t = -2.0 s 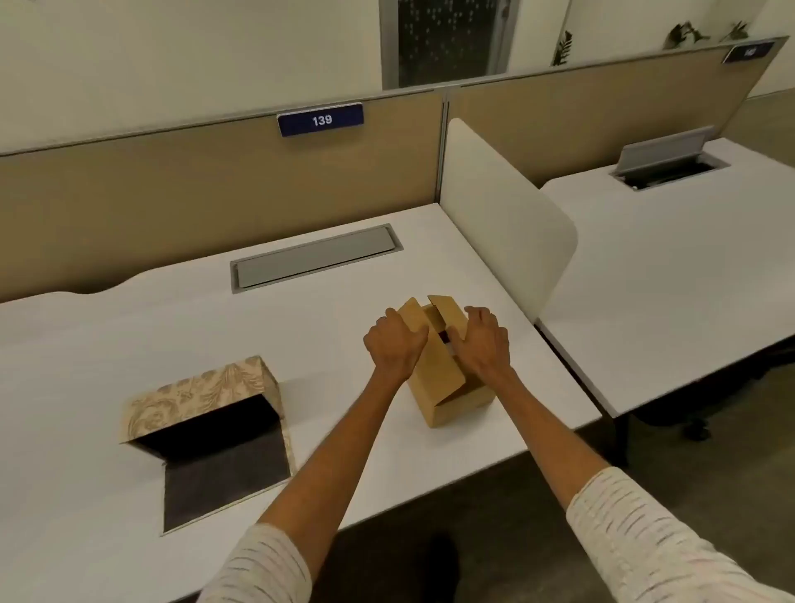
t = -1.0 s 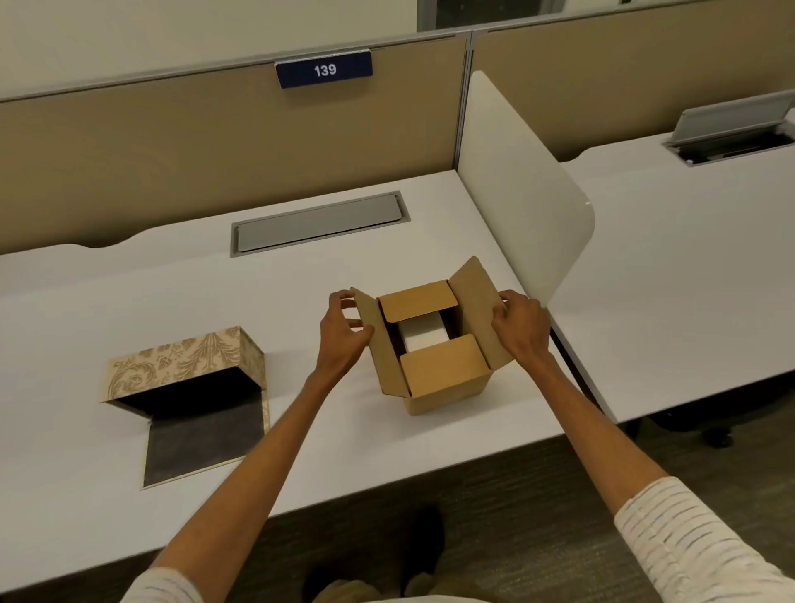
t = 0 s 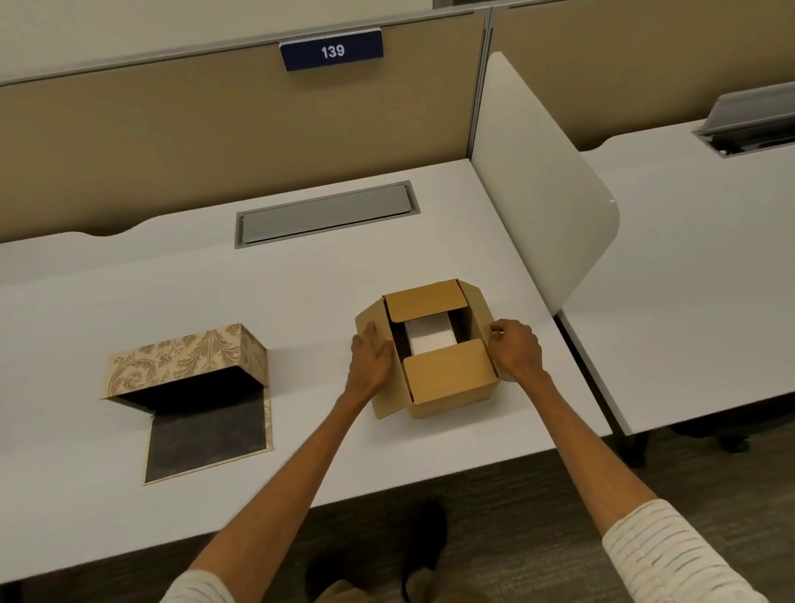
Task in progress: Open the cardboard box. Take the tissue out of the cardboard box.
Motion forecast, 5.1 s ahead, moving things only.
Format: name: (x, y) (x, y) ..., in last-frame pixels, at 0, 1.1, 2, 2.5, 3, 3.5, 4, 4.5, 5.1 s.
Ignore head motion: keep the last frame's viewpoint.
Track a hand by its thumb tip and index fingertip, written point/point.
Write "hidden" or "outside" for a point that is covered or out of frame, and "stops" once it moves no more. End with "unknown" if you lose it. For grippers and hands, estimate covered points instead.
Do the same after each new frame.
left hand: (387, 338)/(368, 323) (397, 275)/(386, 259) (396, 297)/(399, 285) (393, 300)/(401, 292) (435, 318)/(407, 302) (436, 312)/(387, 324) (434, 314)/(405, 327) (431, 317)/(405, 328) (431, 306)/(417, 317)
right hand: (500, 334)/(492, 330) (456, 359)/(458, 368) (457, 420)/(458, 387) (452, 425)/(451, 397) (457, 358)/(464, 334) (421, 365)/(461, 349) (426, 356)/(441, 352) (431, 341)/(432, 350) (421, 340)/(431, 349)

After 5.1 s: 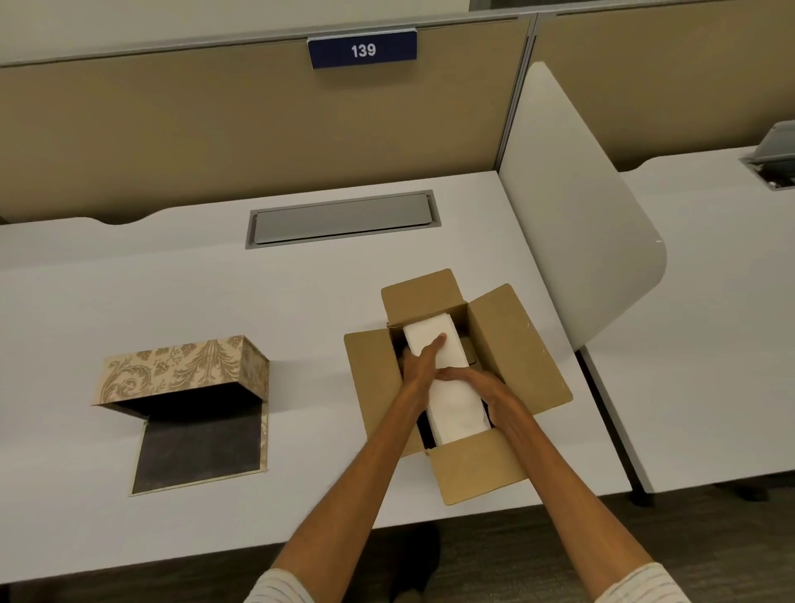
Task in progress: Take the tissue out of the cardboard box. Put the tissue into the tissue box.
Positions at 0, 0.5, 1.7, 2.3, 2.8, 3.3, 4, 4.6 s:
stack of white tissues: (447, 378) (457, 370) (167, 407) (134, 435) (169, 426) stops
left hand: (445, 335)/(429, 342) (448, 322)/(450, 335) (118, 384)/(138, 366) (99, 437)/(124, 433) (132, 416)/(149, 423) (133, 414)/(137, 419) (132, 429)/(118, 407) (146, 436)/(116, 413)
right hand: (432, 372)/(442, 378) (442, 360)/(447, 366) (211, 397)/(245, 378) (178, 405)/(225, 393) (215, 399)/(250, 397) (227, 394)/(250, 394) (225, 407)/(257, 389) (219, 413)/(256, 390)

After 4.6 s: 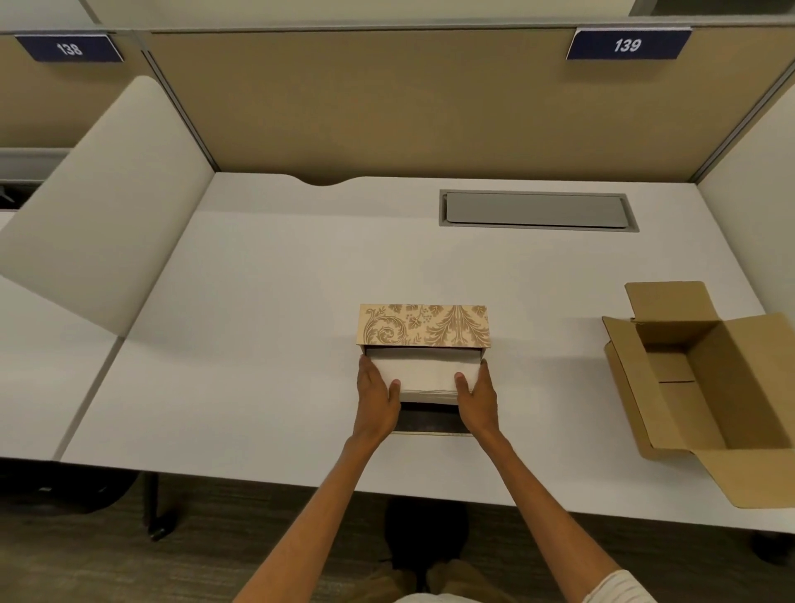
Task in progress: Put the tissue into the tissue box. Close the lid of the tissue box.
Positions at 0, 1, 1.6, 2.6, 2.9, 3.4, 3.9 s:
floral patterned tissue box: (424, 339) (422, 337) (421, 345) (421, 381) (422, 388) stops
left hand: (396, 382)/(365, 356) (388, 318)/(371, 300) (387, 333)/(371, 319) (382, 401)/(369, 365) (378, 418)/(365, 378) (401, 436)/(366, 394) (406, 438)/(366, 395)
right hand: (459, 374)/(482, 360) (453, 318)/(476, 298) (456, 333)/(471, 317) (458, 401)/(471, 369) (457, 421)/(475, 384) (455, 436)/(477, 398) (446, 435)/(476, 399)

